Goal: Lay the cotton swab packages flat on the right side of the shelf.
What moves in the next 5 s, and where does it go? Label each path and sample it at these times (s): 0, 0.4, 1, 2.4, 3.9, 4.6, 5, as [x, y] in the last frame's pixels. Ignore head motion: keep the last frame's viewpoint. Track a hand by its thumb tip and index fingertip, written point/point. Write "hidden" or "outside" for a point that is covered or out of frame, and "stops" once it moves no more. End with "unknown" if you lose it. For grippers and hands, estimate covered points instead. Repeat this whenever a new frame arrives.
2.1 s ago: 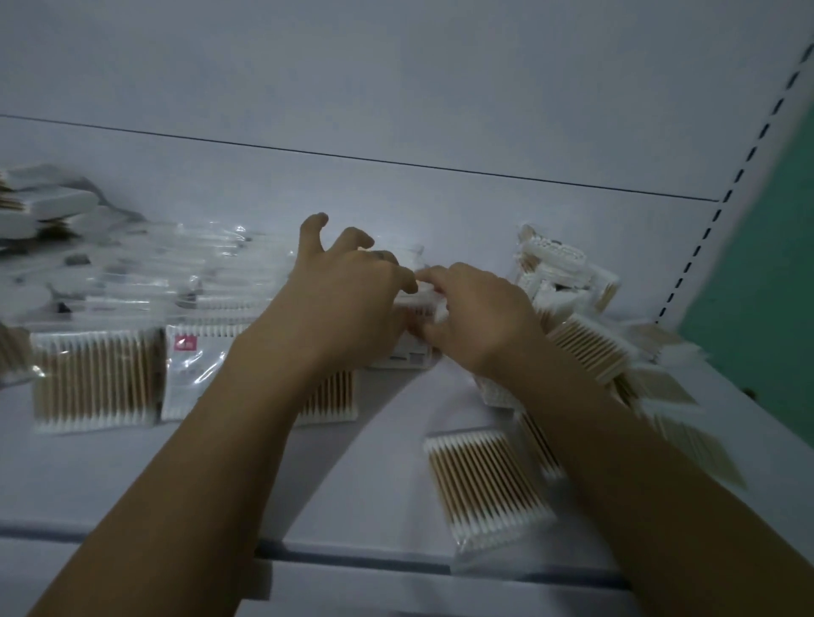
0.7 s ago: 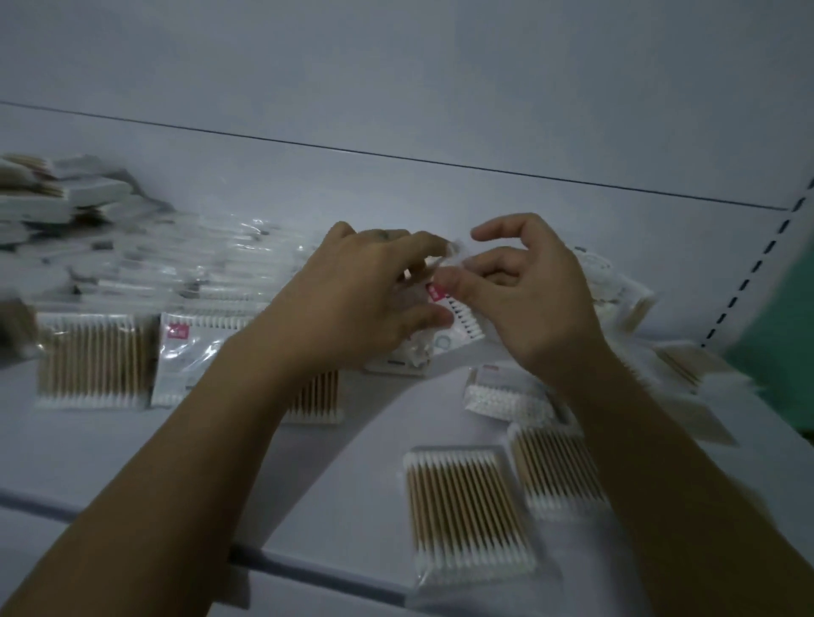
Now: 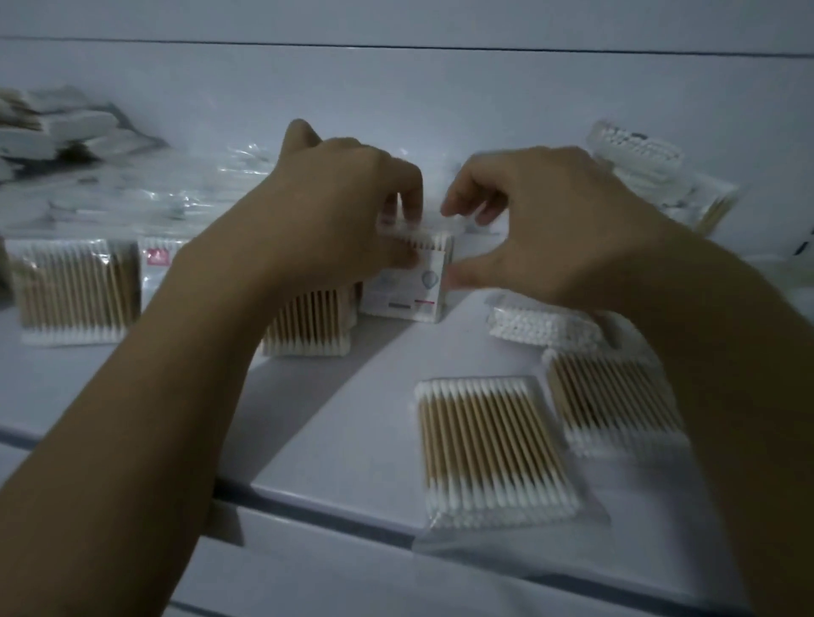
cotton swab pack: [544, 323] [544, 323] [517, 238] [441, 147] [411, 294] hidden hidden
cotton swab pack: [493, 450] [493, 450] [493, 450] [493, 450] [493, 450] [492, 302] [403, 332]
left hand: [433, 245]/[424, 212] [435, 251]/[438, 190] [491, 208]/[477, 132] [490, 150]/[427, 72] [417, 251]/[441, 182] [465, 348]/[450, 235] [376, 332]/[358, 270]
right hand: [432, 281]/[439, 215] [491, 360]/[481, 277] [494, 175]/[479, 140] [463, 157]/[476, 107] [450, 315]/[443, 240] [482, 250]/[481, 241] [445, 322]/[466, 255]

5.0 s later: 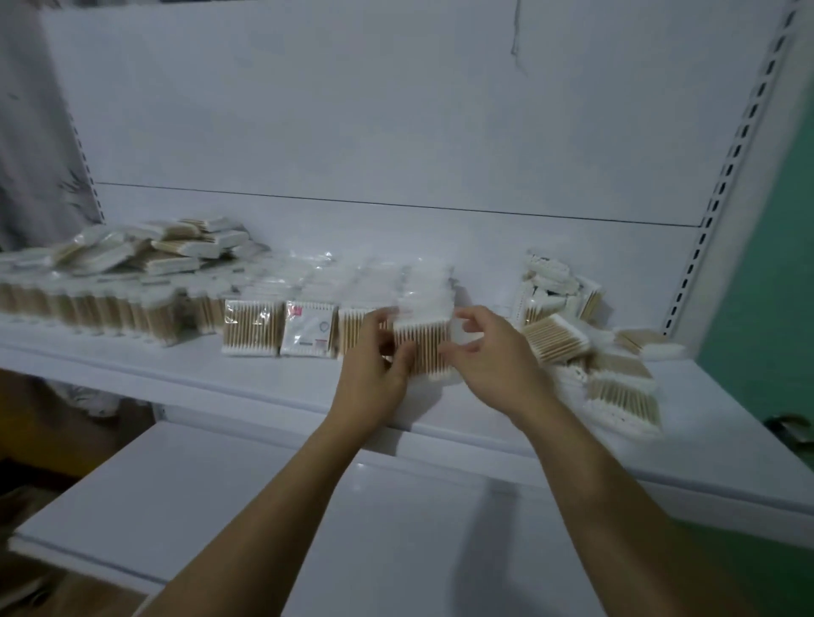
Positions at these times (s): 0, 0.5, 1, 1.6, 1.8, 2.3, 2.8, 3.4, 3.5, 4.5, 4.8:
cotton swab pack: [529, 384] [529, 384] [529, 384] [523, 380] [525, 349] [503, 292] [486, 247] [465, 284] [461, 286] [468, 284] [470, 289]
cotton swab pack: [548, 266] [548, 266] [548, 266] [548, 266] [548, 266] [548, 266] [548, 266] [548, 266] [548, 266] [536, 255] [540, 221]
left hand: [411, 342]/[405, 315] [404, 370]/[402, 324] [407, 370]/[409, 342] [482, 375]/[484, 353] [505, 358]/[495, 338] [523, 304]/[515, 258] [479, 247]/[481, 208] [455, 268]/[450, 268] [456, 272]/[447, 271] [475, 273]/[477, 270] [476, 261]/[477, 258]
right hand: [441, 337]/[451, 311] [431, 340]/[454, 295] [433, 352]/[443, 290] [505, 365]/[496, 348] [513, 327]/[508, 317] [508, 253]/[512, 244] [473, 222]/[480, 203] [481, 268]/[470, 260] [479, 272]/[469, 264] [528, 259]/[530, 244] [539, 204]/[542, 206]

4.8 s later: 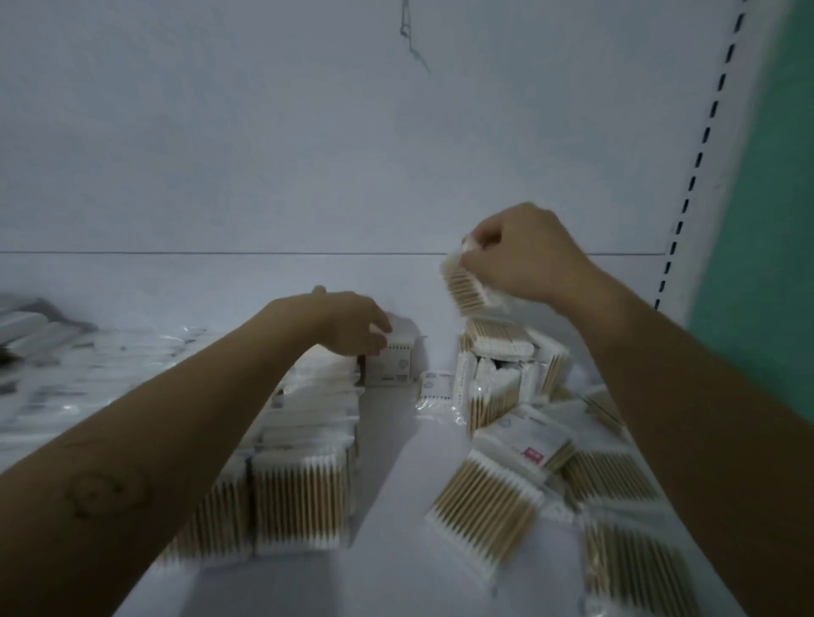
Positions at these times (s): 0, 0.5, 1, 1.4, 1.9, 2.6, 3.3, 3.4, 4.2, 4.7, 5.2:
cotton swab pack: [471, 282] [361, 288] [372, 307] [373, 367] [347, 380] [352, 391] hidden hidden hidden hidden hidden
cotton swab pack: [436, 391] [436, 391] [436, 391] hidden hidden [398, 390] [362, 378] [339, 362] [371, 368] [373, 402] [366, 395]
left hand: [391, 336]/[394, 325] [347, 287]/[355, 279] [291, 321]/[303, 293] [329, 361]/[330, 339] [331, 371]/[332, 348] [347, 386]/[352, 360] [375, 401]/[366, 340] [382, 400]/[366, 331] [325, 348]/[331, 322] [339, 364]/[341, 341] [332, 366]/[343, 349]
right hand: [466, 256]/[471, 255] [393, 231]/[394, 257] [383, 296]/[398, 274] [398, 359]/[390, 336] [393, 367]/[395, 335] [409, 383]/[423, 383] [420, 328]/[422, 349] [401, 317]/[399, 338] [403, 354]/[406, 330] [425, 383]/[400, 362] [427, 370]/[406, 351]

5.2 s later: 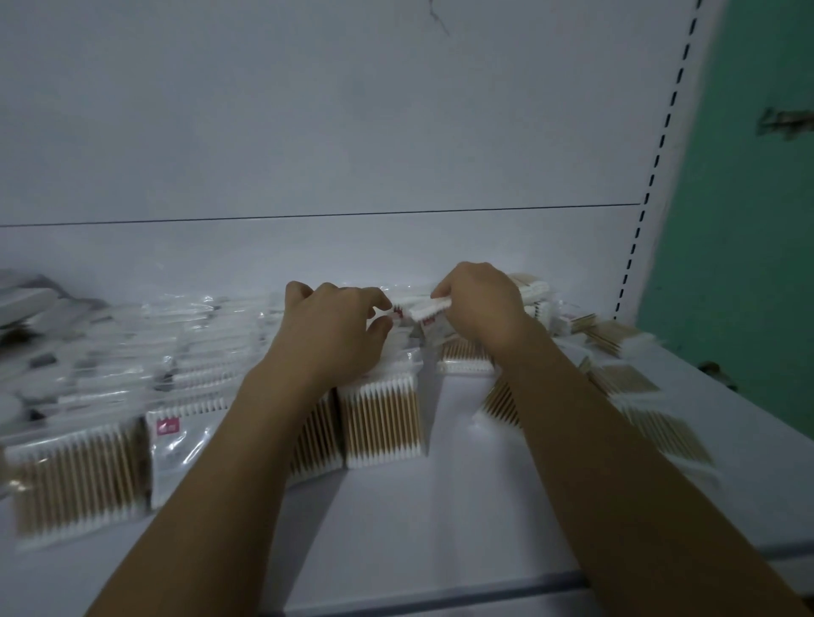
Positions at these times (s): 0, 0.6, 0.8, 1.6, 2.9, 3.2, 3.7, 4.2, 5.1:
cotton swab pack: [432, 319] [410, 323] [410, 330] [410, 330] hidden hidden hidden hidden hidden
cotton swab pack: [466, 355] [466, 355] [466, 355] [450, 356] [447, 305] [433, 292] [426, 338] [415, 334] [449, 339]
cotton swab pack: [529, 288] [529, 288] [529, 288] [529, 288] [529, 288] [529, 288] [529, 288] [529, 288] [506, 248]
left hand: [389, 303]/[391, 291] [372, 310]/[391, 298] [371, 310]/[388, 296] [428, 310]/[422, 303] [438, 309]/[423, 253] [428, 285]/[410, 280] [412, 308]/[403, 296] [409, 309]/[401, 300] [484, 287]/[463, 253]
right hand: [459, 308]/[435, 296] [433, 310]/[425, 298] [400, 308]/[422, 294] [453, 346]/[447, 328] [452, 264]/[445, 256] [434, 281]/[435, 242] [432, 326]/[421, 308] [420, 312]/[410, 298] [504, 228]/[516, 247]

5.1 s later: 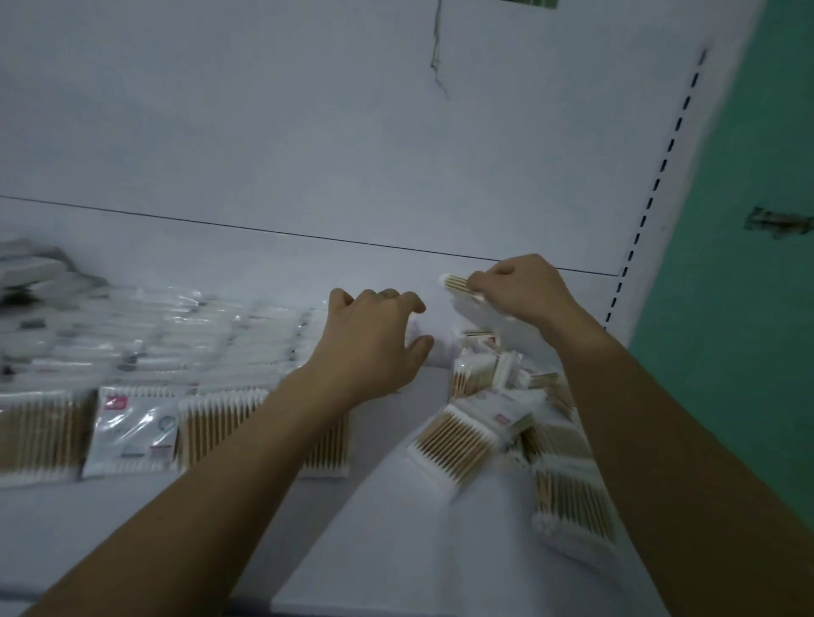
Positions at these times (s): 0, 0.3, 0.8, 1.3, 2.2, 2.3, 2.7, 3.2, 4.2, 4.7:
cotton swab pack: [468, 293] [446, 318] [396, 364] [386, 379] [412, 372] [412, 372] hidden hidden hidden hidden
cotton swab pack: [452, 447] [452, 447] [452, 447] [452, 447] [440, 385] [436, 384] [439, 362] [393, 381] [390, 389] [388, 392]
cotton swab pack: [473, 374] [473, 374] [473, 374] [473, 374] [473, 374] [473, 374] [473, 374] [472, 372] [470, 367] [477, 357]
left hand: [434, 325]/[424, 291] [436, 294]/[422, 282] [376, 352]/[370, 330] [365, 389]/[358, 368] [444, 405]/[428, 413] [440, 390]/[427, 394] [444, 371]/[429, 353] [392, 371]/[375, 335] [472, 381]/[457, 341] [506, 388]/[454, 318]
right hand: [468, 274]/[480, 293] [438, 248]/[442, 306] [413, 352]/[410, 328] [394, 359]/[398, 331] [499, 410]/[471, 349] [488, 409]/[471, 348] [465, 364]/[465, 345] [412, 366]/[410, 349] [487, 349]/[461, 339] [487, 355]/[470, 332]

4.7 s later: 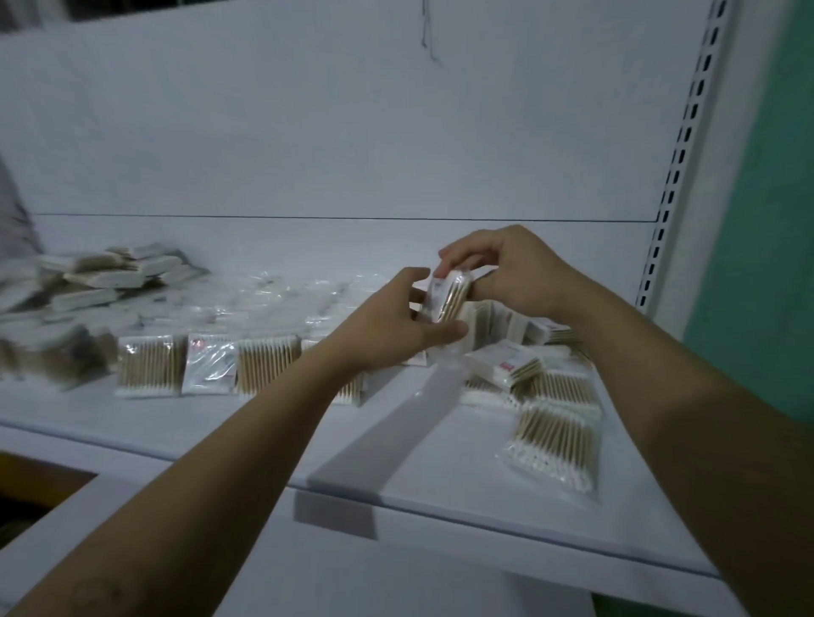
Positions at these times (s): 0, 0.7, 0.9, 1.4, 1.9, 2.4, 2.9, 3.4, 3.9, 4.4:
cotton swab pack: [445, 298] [392, 288] [388, 283] [386, 319] [375, 342] [371, 346] [371, 346] [371, 346] [371, 346] hidden
cotton swab pack: [502, 364] [502, 364] [502, 364] [502, 364] [502, 364] [470, 353] [489, 333] [405, 319] [415, 344] [384, 347]
left hand: [470, 324]/[437, 268] [396, 316]/[335, 243] [378, 292]/[361, 276] [367, 296]/[368, 259] [345, 356]/[344, 327] [365, 376]/[367, 337] [435, 358]/[431, 315] [429, 323]/[413, 274] [363, 306]/[369, 280] [353, 336]/[362, 318]
right hand: [461, 298]/[437, 276] [414, 292]/[412, 261] [400, 304]/[409, 275] [414, 312]/[416, 277] [417, 336]/[419, 307] [445, 347]/[465, 308] [474, 321]/[506, 322] [390, 280]/[405, 308] [418, 329]/[417, 306] [390, 330]/[398, 302]

